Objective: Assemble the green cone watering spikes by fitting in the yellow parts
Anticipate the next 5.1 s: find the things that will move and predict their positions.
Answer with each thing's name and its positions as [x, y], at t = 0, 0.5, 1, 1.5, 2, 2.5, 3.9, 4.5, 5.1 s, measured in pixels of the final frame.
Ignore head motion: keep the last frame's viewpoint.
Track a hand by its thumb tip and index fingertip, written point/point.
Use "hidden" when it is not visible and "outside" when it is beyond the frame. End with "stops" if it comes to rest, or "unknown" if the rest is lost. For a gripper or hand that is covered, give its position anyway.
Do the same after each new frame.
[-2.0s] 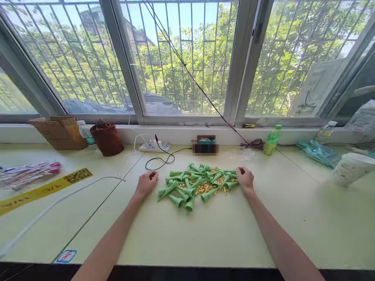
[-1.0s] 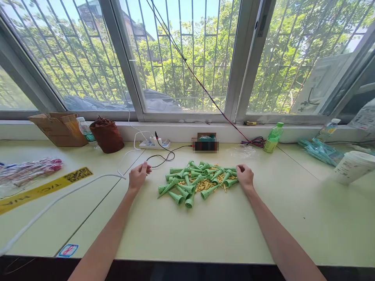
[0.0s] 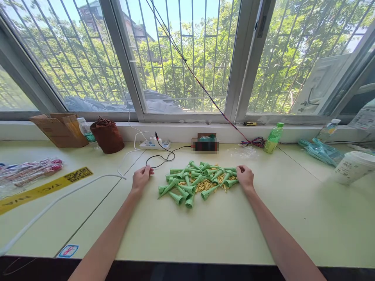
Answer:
left hand: [150, 165]/[153, 171] [153, 166]/[154, 172] [156, 167]/[156, 171] [180, 178]/[179, 177] [180, 182]/[178, 179] [180, 180]/[178, 179] [175, 174]/[176, 174] [176, 174]/[176, 175] [173, 172]/[173, 172]
right hand: [238, 167]/[236, 168] [238, 168]/[236, 169] [240, 165]/[238, 166] [212, 174]/[211, 172] [199, 189]/[197, 184] [201, 191]/[200, 187] [203, 190]/[199, 190] [206, 188]/[199, 189] [211, 176]/[205, 173]

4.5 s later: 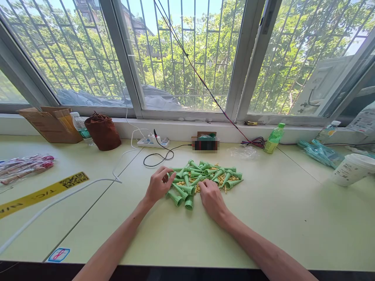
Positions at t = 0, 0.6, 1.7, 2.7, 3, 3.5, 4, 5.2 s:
green cone watering spike: [170, 182] [168, 184] [206, 183] [201, 188] [202, 188] [200, 190] [202, 189] [201, 196]
small yellow plastic part: hidden [209, 173] [212, 170] [207, 177] [206, 177] [205, 178] [207, 179] [204, 181]
left hand: [175, 174]/[174, 174] [171, 172]/[171, 172] [206, 172]/[207, 167] [200, 175]/[202, 171] [200, 175]/[204, 170] [201, 175]/[201, 171] [202, 176]/[206, 171] [203, 176]/[204, 173]
right hand: [205, 189]/[199, 189] [212, 177]/[205, 174] [216, 174]/[213, 173] [210, 178]/[207, 179] [209, 179]/[206, 179] [207, 181]/[204, 181] [210, 179]/[207, 180] [207, 182]/[205, 183]

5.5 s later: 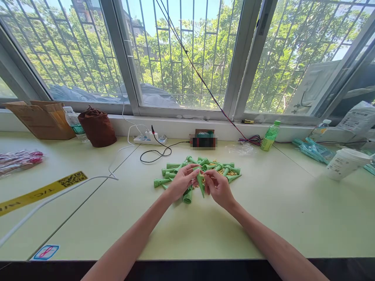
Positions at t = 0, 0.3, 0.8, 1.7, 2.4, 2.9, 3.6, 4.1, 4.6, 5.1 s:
green cone watering spike: [200, 183] [201, 183] [200, 181] [198, 174] [199, 175] [200, 176] [205, 173] [206, 174] [205, 175] [208, 178]
left hand: [200, 169]/[201, 168] [201, 169]/[203, 166] [199, 168]/[204, 167] [204, 174]/[200, 169] [204, 174]/[200, 169] [205, 175]/[200, 170] [208, 178]/[205, 169] [202, 171]/[204, 176] [201, 171]/[204, 182] [209, 180]/[210, 175]
right hand: [205, 176]/[203, 178] [205, 177]/[204, 178] [209, 173]/[208, 175] [205, 176]/[204, 178] [206, 173]/[206, 175] [207, 174]/[207, 177] [209, 170]/[212, 180] stops

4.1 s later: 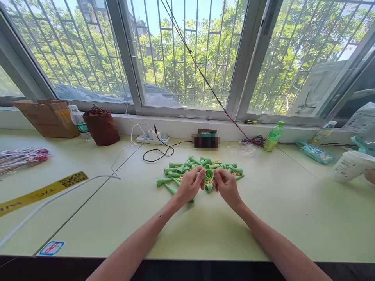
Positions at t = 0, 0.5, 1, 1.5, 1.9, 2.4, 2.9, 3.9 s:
left hand: [205, 171]/[206, 176] [204, 171]/[206, 182] [212, 180]/[213, 175] [210, 185]/[211, 167] [208, 179]/[208, 163] [206, 172]/[207, 174] [207, 174]/[204, 170] [209, 179]/[206, 169]

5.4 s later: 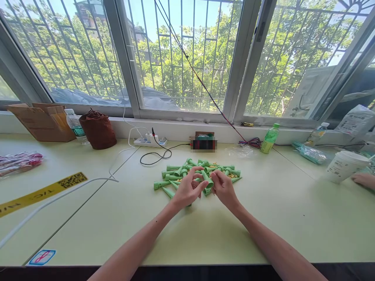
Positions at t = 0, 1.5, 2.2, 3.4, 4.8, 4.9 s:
left hand: [208, 181]/[205, 171] [203, 171]/[204, 180] [205, 177]/[203, 169] [203, 173]/[203, 196] [204, 174]/[201, 171] [205, 173]/[205, 175]

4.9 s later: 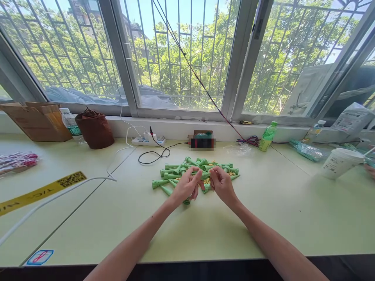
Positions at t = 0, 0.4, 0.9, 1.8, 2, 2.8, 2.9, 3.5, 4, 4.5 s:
left hand: [203, 171]/[204, 173] [208, 180]/[203, 173] [205, 183]/[206, 172] [206, 178]/[203, 189] [209, 185]/[205, 184] [203, 183]/[213, 171] [203, 184]/[213, 173] [202, 179]/[207, 172] [202, 175]/[205, 169] [203, 176]/[207, 171]

